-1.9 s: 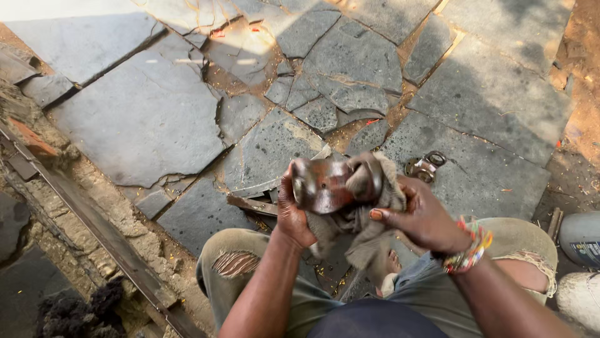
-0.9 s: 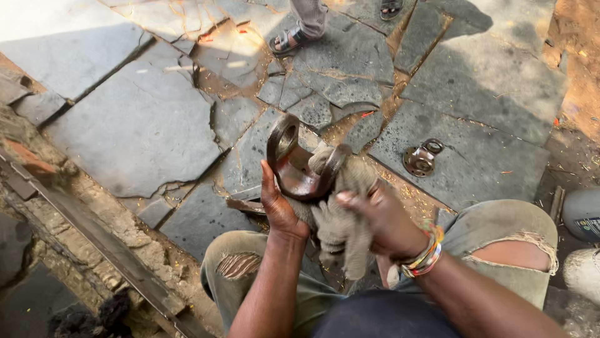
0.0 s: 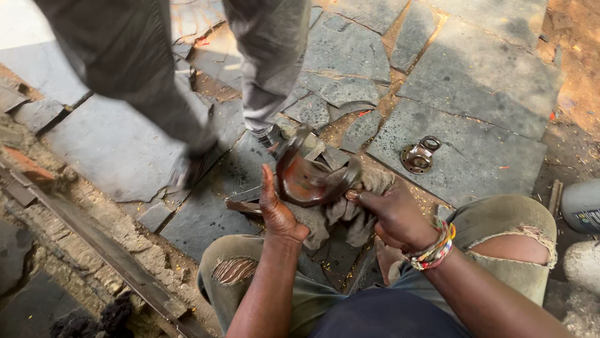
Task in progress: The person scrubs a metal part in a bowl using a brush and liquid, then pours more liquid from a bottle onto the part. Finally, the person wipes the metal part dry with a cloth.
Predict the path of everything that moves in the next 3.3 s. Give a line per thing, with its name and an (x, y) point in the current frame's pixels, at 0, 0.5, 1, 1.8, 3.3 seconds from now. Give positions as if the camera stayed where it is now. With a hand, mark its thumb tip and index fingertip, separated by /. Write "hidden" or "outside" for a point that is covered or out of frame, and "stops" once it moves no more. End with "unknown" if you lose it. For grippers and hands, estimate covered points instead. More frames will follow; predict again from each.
large U-shaped steel yoke: (310, 177) (313, 178) (314, 181) (307, 176) (301, 158)
grey-beige cloth rag: (352, 207) (353, 211) (357, 213) (336, 204) (289, 183)
left hand: (262, 170)/(285, 157) (263, 174)/(279, 158) (266, 174)/(289, 160) (255, 169)/(293, 157) (251, 165)/(282, 149)
right hand: (351, 195)/(355, 183) (370, 206)/(360, 198) (364, 210)/(353, 211) (322, 226)/(322, 212) (310, 216)/(298, 166)

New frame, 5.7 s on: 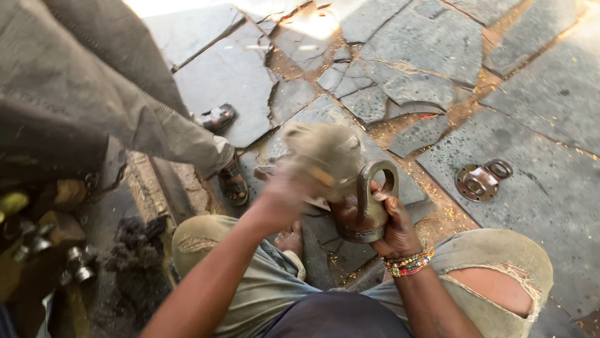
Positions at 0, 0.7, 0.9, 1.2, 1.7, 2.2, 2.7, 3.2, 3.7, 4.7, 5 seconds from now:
large U-shaped steel yoke: (361, 208) (353, 195) (356, 198) (358, 208) (353, 206) (373, 194) (356, 205) (354, 207) (355, 199) (363, 197) (371, 190)
grey-beige cloth rag: (323, 155) (313, 162) (314, 159) (365, 204) (320, 178) (303, 182) (317, 190) (327, 220) (304, 181) (320, 188) (330, 195)
left hand: (316, 185)/(310, 180) (312, 156)/(317, 142) (315, 154)/(323, 138) (338, 237)/(350, 195) (307, 155)/(316, 149) (292, 188)/(308, 176) (321, 176)/(327, 171) (322, 184)/(326, 186) (325, 210)/(321, 203) (350, 226)/(343, 203) (353, 236)/(352, 211)
right hand: (387, 200)/(367, 186) (372, 204)/(358, 171) (361, 211)/(361, 174) (392, 191)/(353, 182) (358, 210)/(361, 188) (394, 194)/(367, 176) (369, 206)/(356, 194) (365, 205)/(361, 191) (363, 195)/(344, 195) (374, 191)/(353, 186) (388, 194)/(371, 185)

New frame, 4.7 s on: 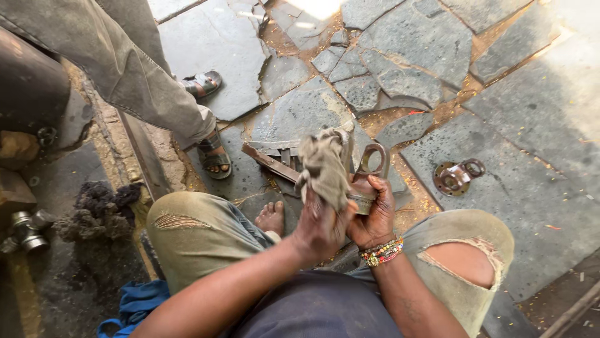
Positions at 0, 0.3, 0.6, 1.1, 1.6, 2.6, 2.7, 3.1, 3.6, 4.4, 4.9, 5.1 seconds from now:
large U-shaped steel yoke: (363, 182) (371, 176) (317, 194) (312, 196) (319, 192) (378, 186) (382, 186) (391, 193) (376, 185) (382, 183) (367, 181) (365, 178)
grey-beige cloth rag: (326, 167) (331, 177) (357, 166) (315, 177) (308, 174) (294, 161) (306, 161) (330, 182) (323, 177) (274, 157) (287, 166) (301, 180)
left hand: (352, 208)/(349, 184) (350, 219)/(351, 194) (305, 182)/(329, 183) (295, 182)/(312, 181) (301, 180)/(309, 180) (294, 159)/(301, 156) (310, 164)/(315, 163) (355, 201)/(355, 187) (338, 199)/(344, 186) (258, 160)/(254, 159) (277, 167)/(280, 176) (300, 183)/(298, 189)
right hand: (375, 176)/(353, 171) (388, 181)/(370, 171) (331, 203)/(348, 169) (313, 204)/(321, 177) (319, 200)/(331, 175) (386, 196)/(399, 188) (389, 197)/(404, 189) (401, 202)/(419, 193) (385, 193)/(400, 182) (391, 195)/(405, 186) (377, 193)/(390, 181) (374, 191)/(386, 179)

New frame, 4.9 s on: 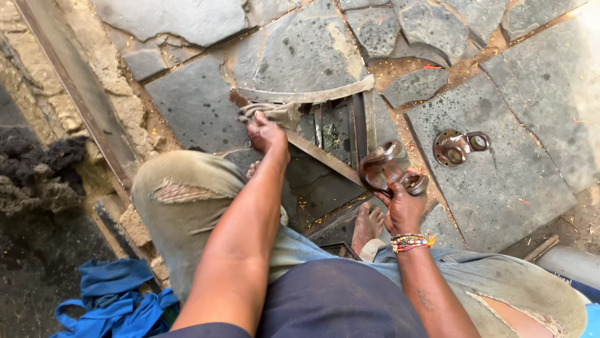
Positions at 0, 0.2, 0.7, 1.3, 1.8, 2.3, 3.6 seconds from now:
large U-shaped steel yoke: (389, 170) (388, 166) (327, 134) (285, 122) (289, 120) (290, 133) (296, 124)
grey-beige cloth rag: (272, 115) (287, 135) (206, 36) (263, 28) (371, 126) (349, 115) (332, 133)
left hand: (259, 115)/(261, 125) (286, 138)/(282, 144) (192, 57)/(183, 47) (264, 48)/(270, 33) (294, 141)/(268, 95) (278, 123)/(271, 104) (287, 118)/(273, 115)
right hand: (393, 182)/(408, 170) (390, 179)/(404, 167) (333, 146)/(347, 127) (320, 117)/(346, 78) (374, 138)/(379, 131) (322, 142)/(322, 133) (322, 148)/(321, 143)

